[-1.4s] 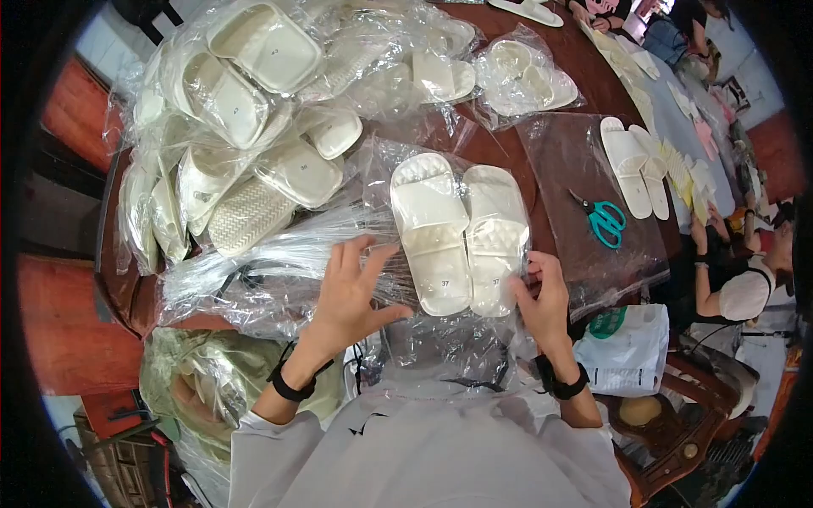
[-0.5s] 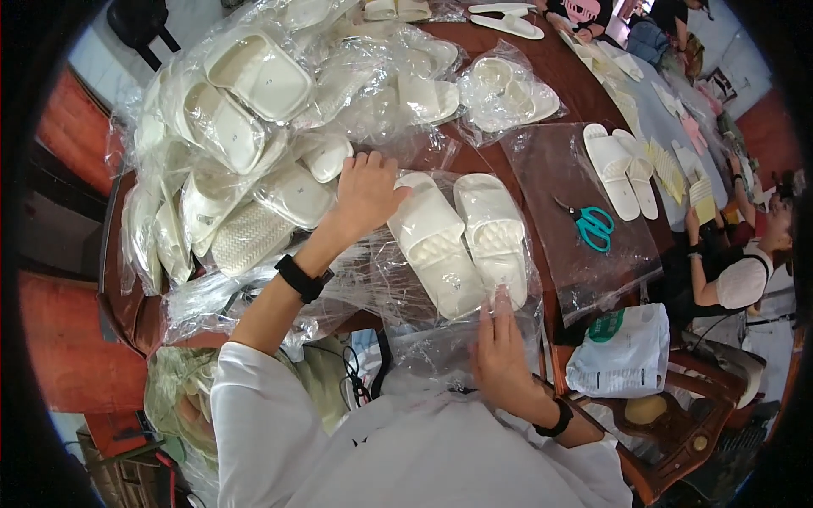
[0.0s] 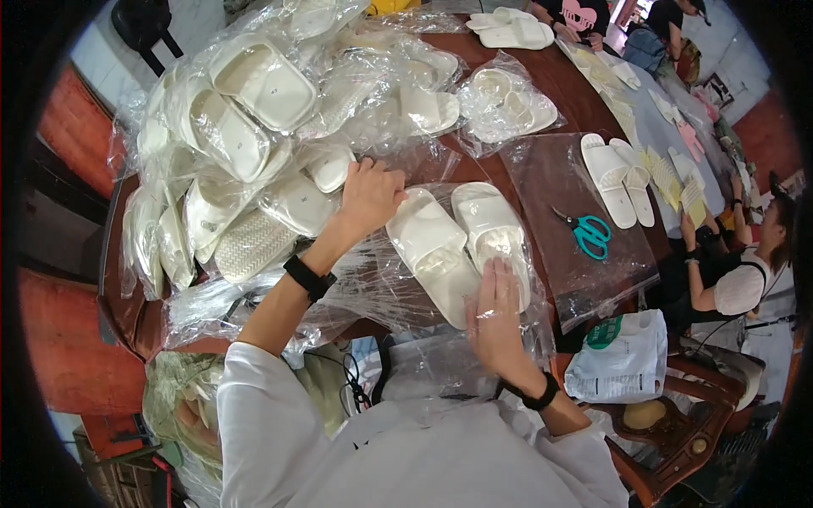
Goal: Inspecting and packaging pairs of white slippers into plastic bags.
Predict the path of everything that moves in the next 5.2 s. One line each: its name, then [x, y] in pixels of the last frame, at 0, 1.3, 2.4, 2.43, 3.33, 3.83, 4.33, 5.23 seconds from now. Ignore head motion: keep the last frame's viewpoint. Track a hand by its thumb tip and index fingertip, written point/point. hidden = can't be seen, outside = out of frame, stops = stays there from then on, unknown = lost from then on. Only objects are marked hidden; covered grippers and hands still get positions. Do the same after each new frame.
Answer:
clear plastic bag: [455, 263] [450, 242] [236, 211] [223, 209] [418, 264] [437, 250] [447, 237] [547, 250]
left hand: [403, 195]/[394, 189] [373, 190]/[367, 184] [85, 248]/[82, 230] [79, 263]/[74, 244] [305, 176]/[311, 168] [347, 190]/[338, 188] [410, 125]/[406, 129] [433, 139]/[423, 134]
right hand: [475, 300]/[490, 267] [481, 280]/[490, 252] [481, 255]/[490, 243] [478, 251]/[487, 239] [550, 311]/[541, 290] [540, 272]/[541, 271] [552, 272]/[554, 277] [628, 254]/[627, 263]

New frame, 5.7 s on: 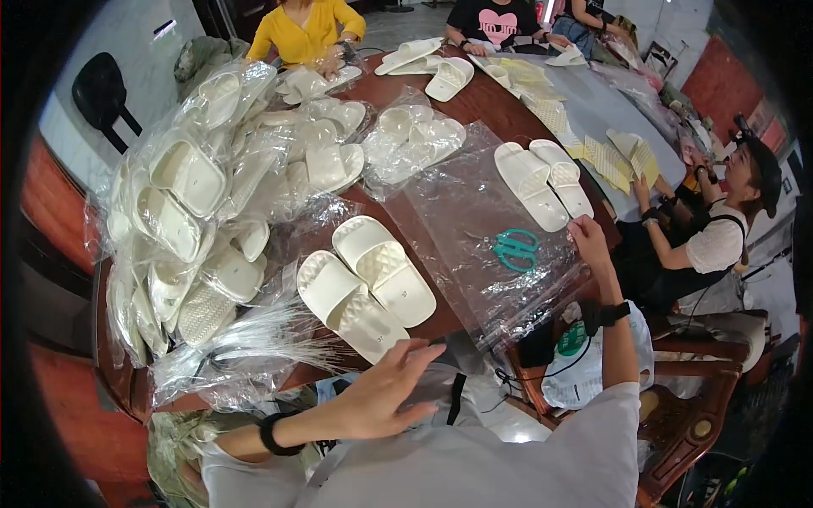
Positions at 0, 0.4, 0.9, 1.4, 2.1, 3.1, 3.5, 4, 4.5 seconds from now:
clear plastic bag: [483, 241] [485, 239] [498, 244] [511, 244] [504, 247] [486, 244] stops
teal-handled scissors: [511, 248] [511, 248] [511, 248] [506, 246] [588, 338] [488, 248] stops
pair of white slippers: [544, 183] [544, 183] [544, 183] [544, 183] [544, 183] [542, 189] [583, 170] [532, 196] [519, 197]
left hand: [433, 405]/[440, 342] [463, 291]/[429, 265] [458, 268]/[445, 265] [459, 269]/[445, 266] [461, 266]/[444, 255] [450, 271]/[429, 255] [451, 271]/[433, 257] [457, 275]/[426, 247] [357, 386]/[355, 361]
right hand: [570, 224]/[570, 229] [575, 231]/[577, 235] [582, 241]/[580, 249] [525, 260]/[523, 240] [608, 347]/[597, 330] [543, 182]/[555, 179] [591, 161]/[597, 164] [543, 184]/[550, 186] [456, 261]/[455, 247]

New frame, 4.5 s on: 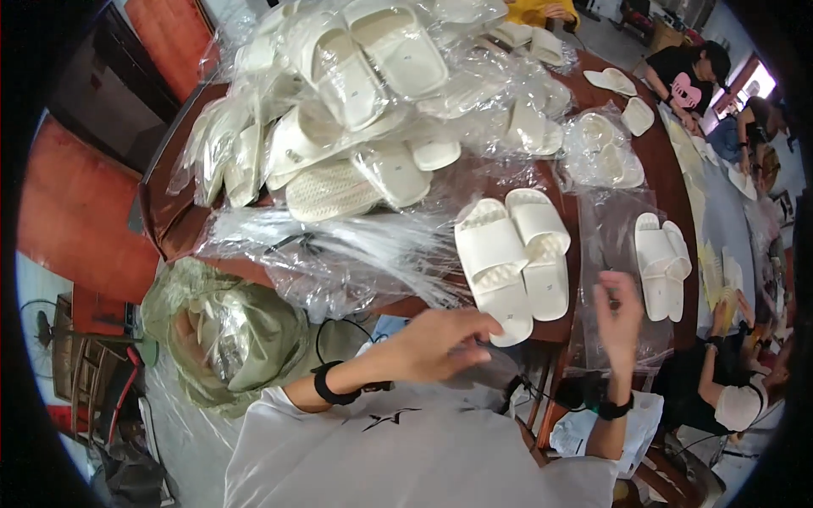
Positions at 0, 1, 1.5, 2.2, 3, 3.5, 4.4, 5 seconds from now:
thin clear plastic tie: hidden hidden [452, 328] [511, 256] [508, 227] [508, 227] [500, 226] [499, 247]
left hand: [483, 354]/[496, 330] [377, 282]/[376, 278] [435, 337]/[435, 330] [486, 253]/[475, 254] [499, 206]/[496, 202] [502, 204]/[500, 199] [497, 219]/[492, 217] [474, 207]/[473, 204]
right hand: [600, 287]/[606, 275] [519, 262]/[531, 253] [514, 282]/[489, 300] [541, 258]/[536, 261] [528, 236]/[519, 240] [526, 232]/[519, 239] [504, 233]/[498, 229] [529, 282]/[529, 283]

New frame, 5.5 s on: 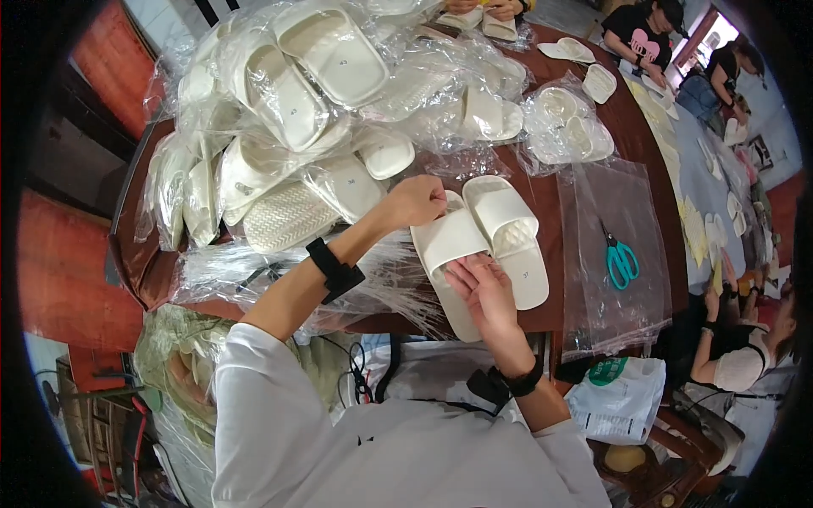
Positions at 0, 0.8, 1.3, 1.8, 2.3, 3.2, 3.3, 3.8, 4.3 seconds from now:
thin clear plastic tie: [453, 226] [452, 224] [451, 224] [469, 204] [465, 199] [470, 210] stops
left hand: [442, 204]/[437, 203] [441, 219]/[436, 216] [437, 203]/[439, 198] [447, 208]/[460, 194] [461, 201]/[456, 192] [468, 215]/[456, 202] stops
right hand: [474, 253]/[469, 249] [471, 246]/[455, 237] [476, 271]/[458, 265] [460, 216]/[457, 207] [468, 207]/[467, 204] [481, 217]/[480, 208] [480, 218]/[479, 208] stops

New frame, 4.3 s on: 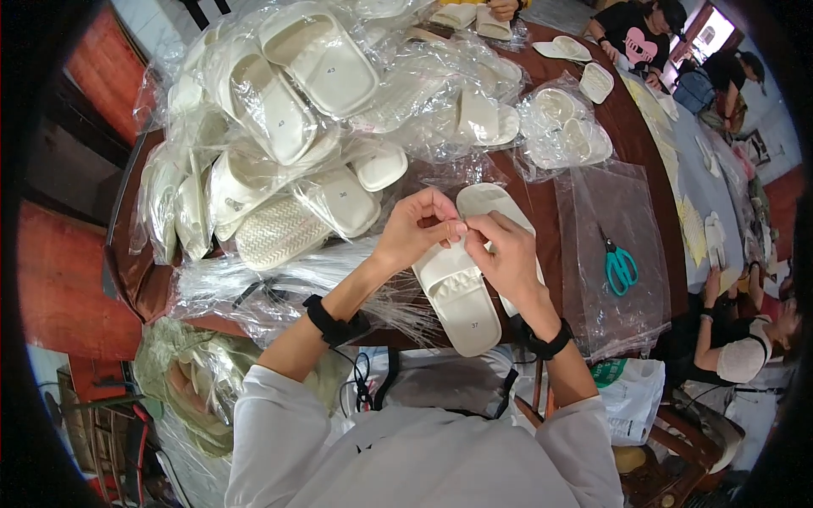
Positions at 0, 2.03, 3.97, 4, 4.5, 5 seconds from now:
pair of white slippers: [476, 268] [476, 268] [671, 251] [669, 247] stops
left hand: [461, 227]/[451, 219] [455, 229]/[457, 229] [505, 372]/[518, 358] [504, 371]/[517, 356] [499, 327]/[506, 294] [500, 314]/[498, 308]
right hand: [472, 233]/[473, 227] [473, 230]/[475, 222] [681, 242]/[684, 241] [679, 239]/[682, 240] [640, 240]/[654, 228] [548, 290]/[572, 262]

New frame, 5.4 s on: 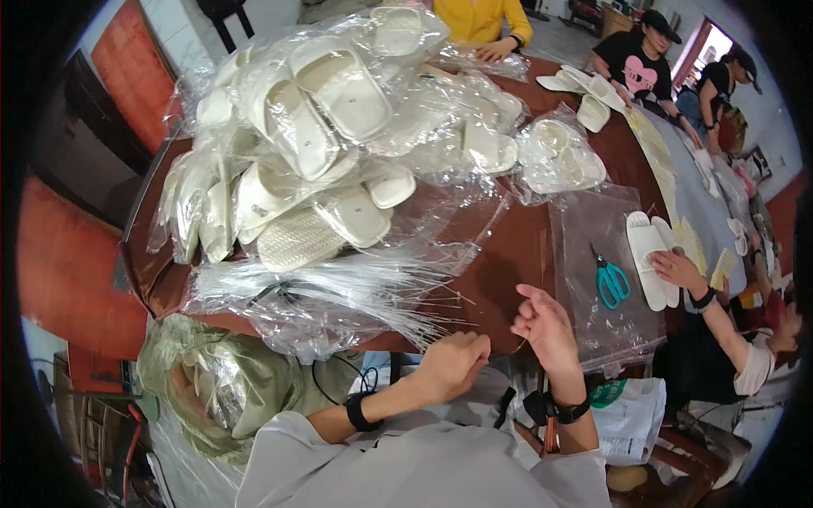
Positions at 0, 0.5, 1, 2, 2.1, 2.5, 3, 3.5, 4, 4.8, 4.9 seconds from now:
thin clear plastic tie: [514, 349] [528, 262] [443, 249] hidden hidden hidden hidden hidden hidden hidden hidden
pair of white slippers: [363, 202] [363, 202] [363, 202] [375, 211] [381, 225] [393, 239] [393, 239] [402, 244] [500, 289] [509, 293] [490, 285]
clear plastic bag: [410, 216] [410, 216] [410, 216] [405, 222] [408, 236] [433, 254] [435, 259] [442, 255] [399, 288] [314, 363] [318, 356]
left hand: [482, 360]/[480, 354] [397, 356]/[399, 351] [241, 278]/[243, 284] [320, 227]/[301, 209] [316, 223]/[301, 211] [323, 222]/[305, 212] [333, 222]/[315, 219] [327, 223]/[318, 226] [299, 223]/[295, 225] [167, 261]/[167, 255] [166, 260]/[166, 255]
right hand: [538, 293]/[519, 290] [522, 284]/[501, 294] [454, 246]/[454, 240] [442, 251]/[433, 245] [443, 290]/[437, 280] [473, 325]/[460, 303] [442, 264]/[455, 255] [433, 265]/[450, 257] [556, 310]/[551, 306] [557, 311]/[554, 309] [537, 303]/[538, 301]

